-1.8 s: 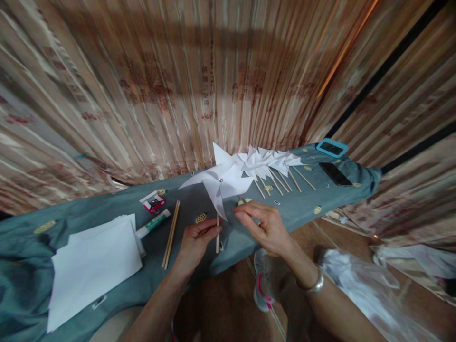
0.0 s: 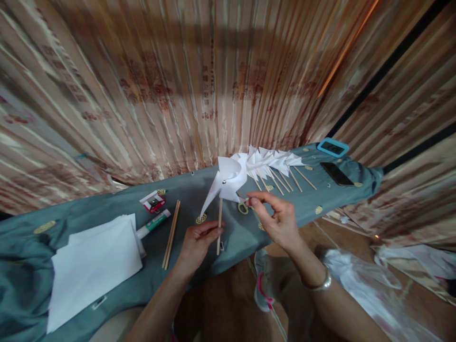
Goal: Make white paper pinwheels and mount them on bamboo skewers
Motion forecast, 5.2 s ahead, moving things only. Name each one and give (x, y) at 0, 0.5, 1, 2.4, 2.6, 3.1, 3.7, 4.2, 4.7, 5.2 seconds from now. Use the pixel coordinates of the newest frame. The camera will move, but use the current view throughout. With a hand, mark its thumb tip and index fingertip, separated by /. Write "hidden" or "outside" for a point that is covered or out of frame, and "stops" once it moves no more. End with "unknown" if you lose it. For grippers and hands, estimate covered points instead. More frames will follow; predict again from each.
white paper pinwheel on a bamboo skewer: (224, 184) (224, 184) (225, 185) (235, 160) (238, 160) (238, 165) stops
left hand: (223, 229)/(223, 224) (223, 229)/(226, 226) (225, 230)/(226, 225) (221, 222)/(216, 212) (222, 224)/(218, 214) (223, 226)/(220, 216) (220, 225)/(219, 216) (216, 224)/(221, 220) (192, 227)/(198, 224) (180, 237)/(187, 232)
right hand: (253, 201)/(245, 198) (236, 229)/(218, 229) (252, 205)/(242, 187) (244, 208)/(243, 211) (251, 199)/(251, 202) (255, 195)/(255, 199) (256, 193)/(258, 196) (195, 208)/(192, 207) (159, 203)/(155, 205) (156, 204)/(157, 207)

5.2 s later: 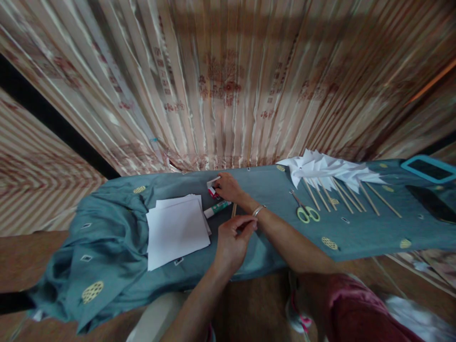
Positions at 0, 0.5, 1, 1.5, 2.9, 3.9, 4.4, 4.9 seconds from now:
square white paper sheet: (177, 232) (177, 232) (177, 232) (176, 231) (273, 212) (283, 227) (282, 228) (283, 233)
left hand: (255, 224)/(261, 221) (203, 238)/(201, 219) (202, 242)/(201, 227) (199, 239)/(198, 228) (270, 229)/(271, 233) (263, 245)/(269, 243) (260, 246)/(266, 242) (257, 248)/(266, 237)
right hand: (217, 188)/(215, 191) (226, 201)/(219, 195) (236, 226)/(230, 222) (222, 240)/(213, 231) (284, 227)/(273, 222) (302, 241)/(289, 237) (302, 243)/(289, 241) (299, 242)/(288, 228)

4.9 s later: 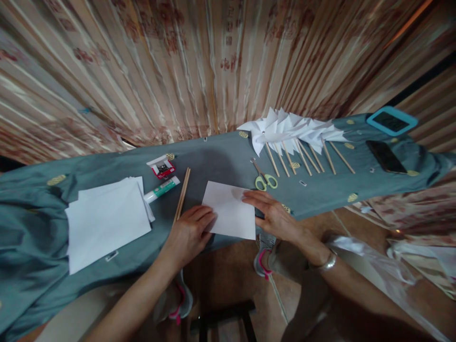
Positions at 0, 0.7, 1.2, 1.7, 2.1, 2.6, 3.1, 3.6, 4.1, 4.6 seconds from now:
square white paper sheet: (229, 210) (223, 198) (220, 197) (220, 198) (220, 198) (221, 198) (219, 199) (219, 200) (216, 202) (216, 209)
left hand: (207, 228)/(217, 216) (209, 216)/(209, 195) (202, 212)/(216, 196) (228, 232)/(226, 206) (226, 244)/(222, 213) (218, 249)/(217, 221) (207, 245)/(206, 230) (198, 242)/(201, 236) (200, 227)/(196, 198) (203, 222)/(206, 196)
right hand: (251, 214)/(240, 202) (244, 190)/(240, 181) (240, 190)/(233, 184) (230, 213)/(220, 204) (229, 228)/(221, 213) (230, 230)/(221, 216) (246, 207)/(243, 197) (250, 197)/(251, 190) (221, 220)/(221, 191) (223, 211)/(223, 182)

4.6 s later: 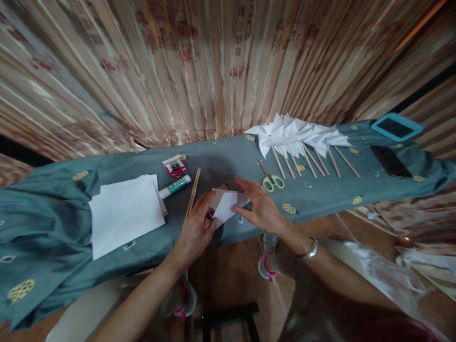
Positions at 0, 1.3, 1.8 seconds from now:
square white paper sheet: (227, 204) (234, 209) (241, 222)
left hand: (213, 217)/(216, 193) (208, 208)/(219, 205) (225, 222)/(237, 213)
right hand: (233, 207)/(233, 179) (267, 207)/(254, 204) (268, 209)/(260, 185)

